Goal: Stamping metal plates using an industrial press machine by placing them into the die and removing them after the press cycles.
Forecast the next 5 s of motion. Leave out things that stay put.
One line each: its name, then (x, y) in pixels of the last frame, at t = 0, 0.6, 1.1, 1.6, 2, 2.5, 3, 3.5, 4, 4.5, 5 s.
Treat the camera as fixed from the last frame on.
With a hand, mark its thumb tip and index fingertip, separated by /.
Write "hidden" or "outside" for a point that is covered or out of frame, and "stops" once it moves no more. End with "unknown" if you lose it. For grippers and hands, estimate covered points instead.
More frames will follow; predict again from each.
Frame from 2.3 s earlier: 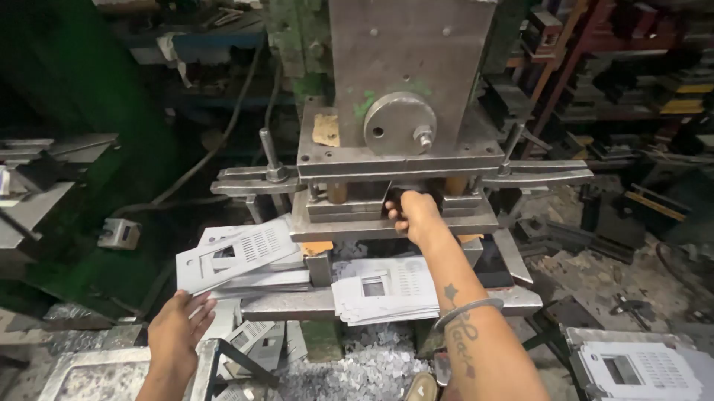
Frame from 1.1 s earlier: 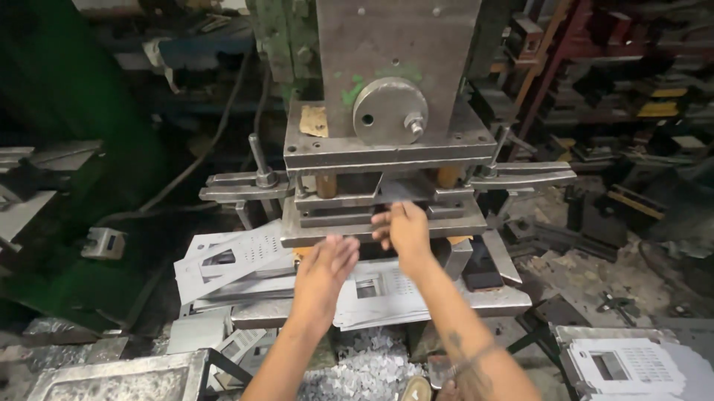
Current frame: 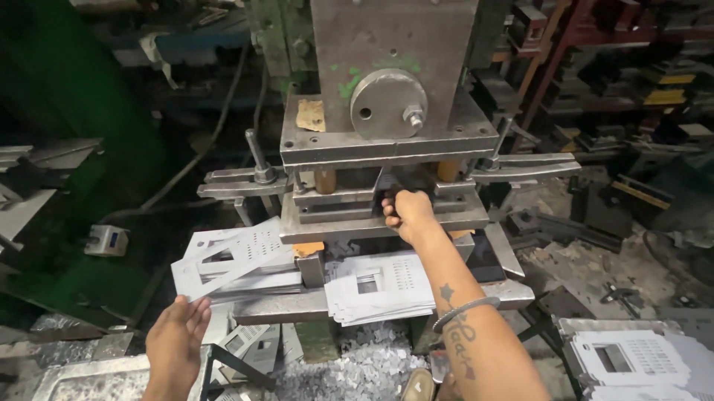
slotted metal plate: (396, 187) (393, 196) (390, 282) (381, 285) (381, 285) (381, 285) (381, 285) (381, 285) hidden hidden hidden
slotted metal plate: (231, 258) (222, 270) (247, 266) (394, 208) (395, 189) (399, 188) (396, 188) (391, 192) (383, 285) stops
slotted metal plate: hidden hidden hidden (240, 251) (240, 251) (240, 251) (208, 262) (201, 279) (278, 256) (399, 200) (401, 185)
left hand: (180, 301)/(189, 300) (168, 322)/(177, 316) (181, 320)/(195, 313) (334, 242)/(345, 237) (239, 302)/(246, 300) (197, 268)/(182, 280) (155, 294)/(157, 294) (135, 322)/(149, 321) (203, 286)/(221, 283) (326, 238)/(337, 234) (194, 314)/(201, 310)
right hand: (397, 200)/(390, 196) (400, 199)/(392, 192) (417, 303)/(409, 306) (401, 224)/(389, 223) (400, 198)/(388, 203) (401, 201)/(393, 201) (399, 199)/(389, 197) (397, 193)/(390, 188) (412, 303)/(401, 314) (398, 208)/(387, 214) (403, 198)/(395, 195)

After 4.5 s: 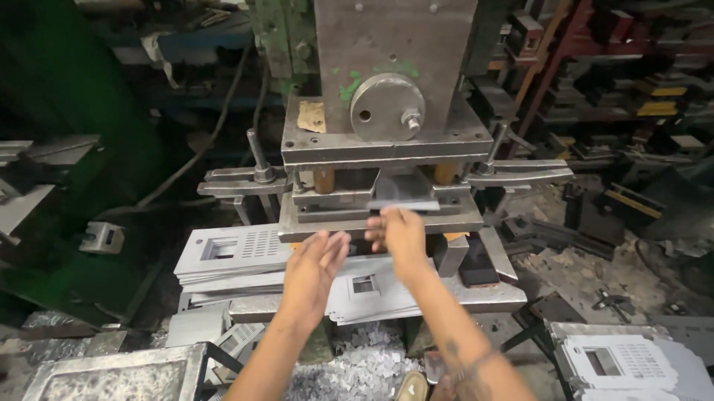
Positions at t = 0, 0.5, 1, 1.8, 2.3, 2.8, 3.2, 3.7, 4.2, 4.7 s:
slotted metal plate: (393, 200) (395, 185) (395, 186) (387, 200) (389, 260) (373, 283) stops
slotted metal plate: (235, 248) (235, 248) (235, 248) (223, 263) (159, 276) (379, 217) (378, 195) (386, 203) (393, 186) (390, 192)
left hand: (319, 236)/(330, 233) (186, 312)/(194, 308) (187, 265)/(184, 275) (165, 296)/(185, 302) (89, 324)/(105, 317) (326, 237)/(336, 237) (273, 294)/(286, 293) (201, 332)/(210, 331) (191, 335)/(200, 336) (151, 303)/(189, 302)
right hand: (391, 208)/(381, 214) (397, 199)/(389, 195) (397, 197)/(388, 197) (396, 201)/(386, 195) (417, 286)/(412, 291) (397, 240)/(383, 239) (397, 195)/(392, 200) (391, 211)/(389, 215) (388, 199)/(383, 199) (385, 200)/(381, 202)

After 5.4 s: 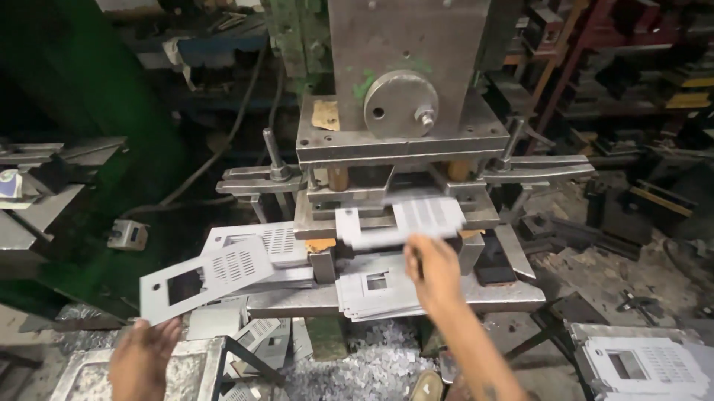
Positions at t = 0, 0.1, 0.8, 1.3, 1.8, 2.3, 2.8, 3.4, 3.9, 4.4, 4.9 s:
slotted metal plate: (399, 221) (408, 249) (390, 283) stops
slotted metal plate: (206, 278) (203, 281) (393, 200) (393, 198) (406, 190) (406, 192) (404, 192) (403, 184) (408, 183) (410, 184) (405, 195)
slotted metal plate: (261, 239) (261, 239) (261, 239) (261, 239) (261, 239) (261, 239) (261, 239) (261, 239) (225, 278) (222, 280) (217, 301)
left hand: (142, 325)/(152, 320) (134, 326)/(148, 322) (332, 232)/(349, 235) (260, 281)/(273, 282) (204, 272)/(215, 270) (206, 274)/(200, 280) (208, 261)/(196, 266) (196, 255)/(188, 255) (157, 306)/(162, 308) (160, 312)/(167, 310) (154, 333)/(165, 327)
right hand: (414, 238)/(413, 245) (422, 275)/(422, 279) (409, 204)/(401, 210) (402, 200)/(402, 204) (415, 201)/(408, 195) (403, 201)/(398, 199) (399, 200)/(394, 202) (404, 193)/(396, 193) (407, 196)/(397, 195) (408, 195)/(398, 193) (409, 193)/(398, 188)

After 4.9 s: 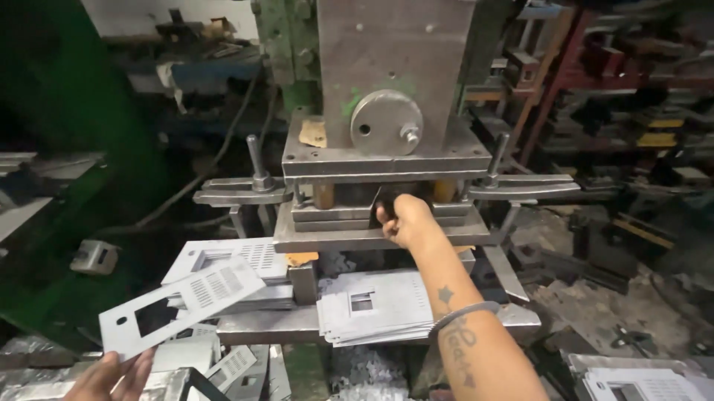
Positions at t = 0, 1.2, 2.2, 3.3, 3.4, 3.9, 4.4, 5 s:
slotted metal plate: (388, 206) (377, 293) (377, 293) (377, 293) (377, 293) (377, 293) hidden hidden
slotted metal plate: (183, 306) (419, 204) (403, 201) (393, 195) (390, 197) (394, 195) (370, 292) (370, 292)
slotted metal plate: (223, 255) (223, 255) (223, 255) (223, 255) (223, 255) (223, 255) (236, 246) (288, 310)
left hand: (110, 351)/(123, 346) (330, 248)/(342, 246) (261, 301)/(217, 265) (263, 300)/(218, 267) (262, 298)/(218, 266) (210, 278)/(220, 252) (211, 269)/(219, 251) (288, 370)/(299, 327)
right hand: (392, 204)/(382, 199) (385, 197)/(374, 209) (391, 208)/(383, 219) (387, 197)/(385, 203) (393, 203)/(385, 203) (401, 191)/(395, 193) (411, 317)/(402, 334) (332, 343)/(314, 350)

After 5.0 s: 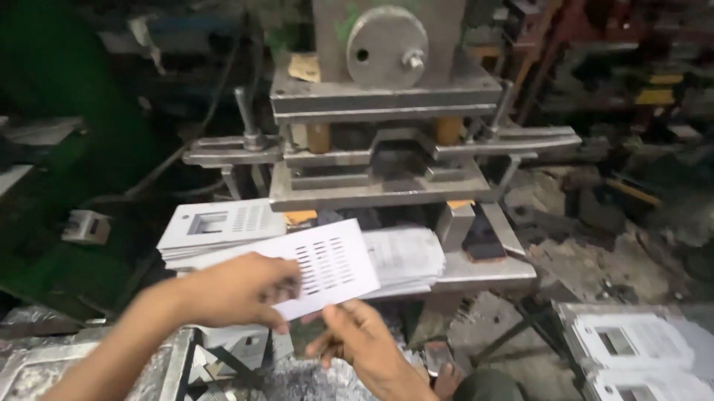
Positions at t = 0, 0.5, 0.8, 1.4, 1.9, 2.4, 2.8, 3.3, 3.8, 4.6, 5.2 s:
slotted metal plate: (284, 274) (378, 189) (391, 164) (390, 159) (387, 157) (386, 163) (371, 195) (371, 256) stops
slotted metal plate: (222, 223) (222, 223) (222, 223) (222, 223) (222, 223) (222, 223) (222, 223) (218, 231) (321, 276) (387, 161) (390, 155)
left hand: (288, 335)/(296, 294) (261, 288)/(218, 223) (263, 291)/(216, 223) (266, 291)/(214, 226) (267, 288)/(216, 224) (267, 287)/(217, 227) (238, 276)/(217, 228) (196, 270)/(207, 239) (288, 337)/(301, 289) (275, 287)/(226, 223) (276, 287)/(224, 223)
right hand: (331, 307)/(313, 316) (404, 199)/(396, 205) (390, 176)/(379, 184) (393, 171)/(383, 166) (385, 173)/(380, 171) (389, 170)/(383, 168) (400, 207)/(395, 212) (402, 298)/(390, 312) (351, 294)/(339, 310) (379, 175)/(372, 180) (390, 173)/(384, 168)

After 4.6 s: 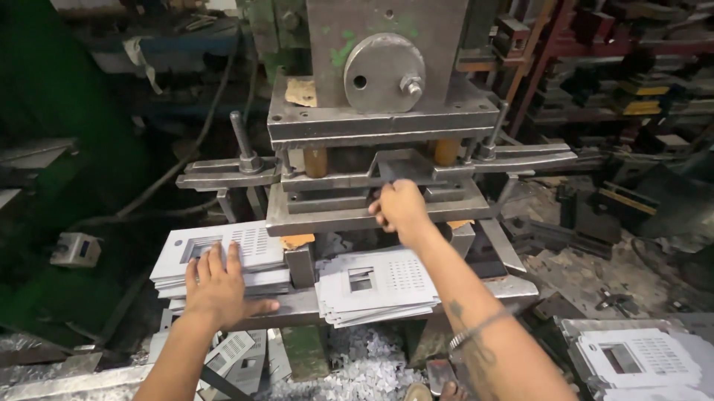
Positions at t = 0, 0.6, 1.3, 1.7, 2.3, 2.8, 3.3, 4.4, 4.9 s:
slotted metal plate: (393, 176) (394, 170) (390, 175) (389, 183) (376, 274) stops
slotted metal plate: (219, 247) (219, 247) (219, 247) (219, 247) (222, 244) (225, 325) (377, 261) (390, 173) (388, 172)
left hand: (278, 308)/(228, 241) (280, 308)/(226, 242) (277, 309)/(227, 242) (277, 306)/(226, 243) (206, 278)/(215, 241) (229, 361)/(237, 323) (261, 247)/(226, 219) (266, 305)/(214, 243) (266, 303)/(213, 243)
right hand: (384, 191)/(377, 196) (396, 188)/(389, 183) (391, 187)/(383, 186) (393, 182)/(385, 179) (408, 301)/(397, 310) (364, 362)/(355, 369) (414, 280)/(401, 278) (388, 184)/(377, 190) (393, 189)/(386, 184)

